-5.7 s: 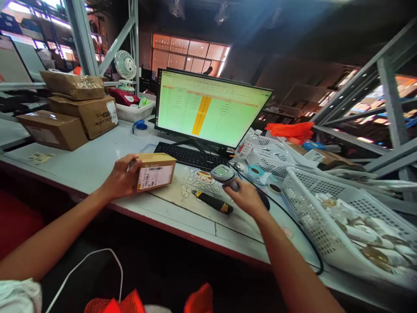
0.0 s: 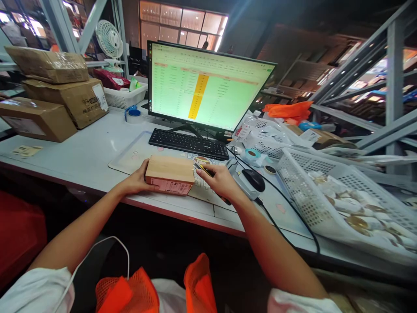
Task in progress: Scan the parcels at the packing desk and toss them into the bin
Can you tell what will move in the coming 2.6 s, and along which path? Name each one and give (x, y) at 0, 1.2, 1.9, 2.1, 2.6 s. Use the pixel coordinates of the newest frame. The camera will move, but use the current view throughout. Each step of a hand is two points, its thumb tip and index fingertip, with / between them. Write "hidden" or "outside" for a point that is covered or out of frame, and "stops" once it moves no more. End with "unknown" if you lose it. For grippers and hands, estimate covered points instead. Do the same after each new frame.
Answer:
black and yellow utility knife: (210, 176) (183, 170) hidden hidden hidden
left hand: (160, 188)/(156, 159) (160, 189)/(159, 158) (164, 181)/(165, 171) (163, 179)/(164, 171) (167, 175)/(168, 169)
right hand: (198, 169)/(196, 169) (187, 166)/(181, 170) (195, 171)/(192, 166) (173, 169)/(172, 158) (170, 150)/(179, 159)

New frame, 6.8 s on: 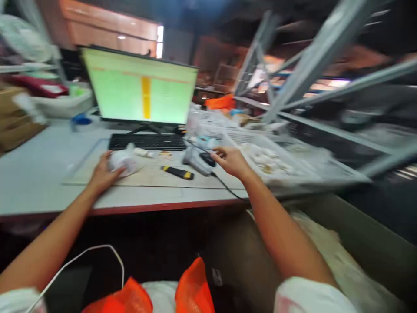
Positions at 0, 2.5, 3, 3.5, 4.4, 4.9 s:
grey barcode scanner: (196, 161) (196, 161) (187, 156) (150, 157) (169, 147) (166, 154)
small bottle with white cap: (143, 153) (143, 153) (143, 153) (143, 153) (136, 142) (137, 148)
left hand: (123, 168)/(111, 154) (138, 193)/(137, 177) (137, 192)/(142, 180) (137, 194)/(144, 180) (139, 145)/(135, 140) (137, 152)/(139, 146)
right hand: (210, 154)/(210, 151) (251, 172)/(249, 168) (190, 165)/(193, 162) (156, 165)/(159, 164) (172, 156)/(172, 155) (169, 160)/(167, 158)

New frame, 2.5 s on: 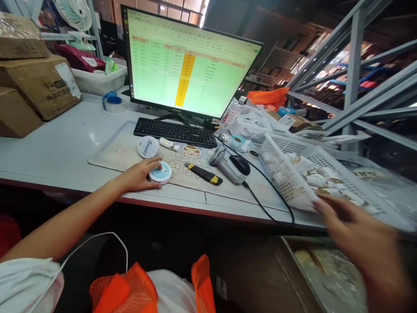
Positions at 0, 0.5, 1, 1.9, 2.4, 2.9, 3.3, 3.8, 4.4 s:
grey barcode scanner: (226, 165) (220, 156) (182, 152) (204, 142) (198, 149) (202, 147) (201, 159) stops
small bottle with white cap: (169, 143) (169, 143) (169, 143) (168, 130) (168, 137) (158, 128) (127, 132) (124, 136) (124, 136)
left hand: (161, 187)/(163, 168) (160, 185)/(167, 173) (160, 188)/(169, 174) (171, 135)/(167, 128) (167, 143)/(170, 136) (163, 134)/(163, 129) (130, 133)/(126, 131) (158, 125)/(155, 124) (168, 151)/(166, 147)
right hand: (315, 201)/(309, 192) (222, 167)/(224, 164) (188, 163)/(190, 161) (205, 154)/(206, 153) (201, 158)/(198, 155) (203, 155)/(205, 154) (212, 158)/(212, 151) (240, 166)/(239, 157) (241, 165)/(239, 156)

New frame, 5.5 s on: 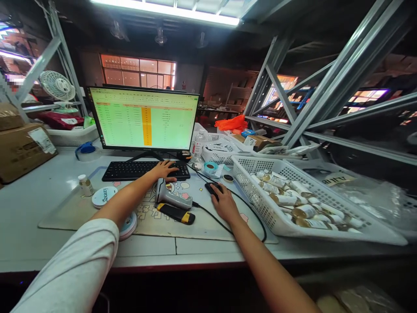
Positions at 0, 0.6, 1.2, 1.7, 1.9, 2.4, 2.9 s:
left hand: (175, 181)/(179, 170) (174, 182)/(178, 171) (171, 176)/(166, 165) (166, 170)/(162, 159) (142, 159)/(144, 161) (71, 168)/(75, 170) (96, 187)/(93, 186)

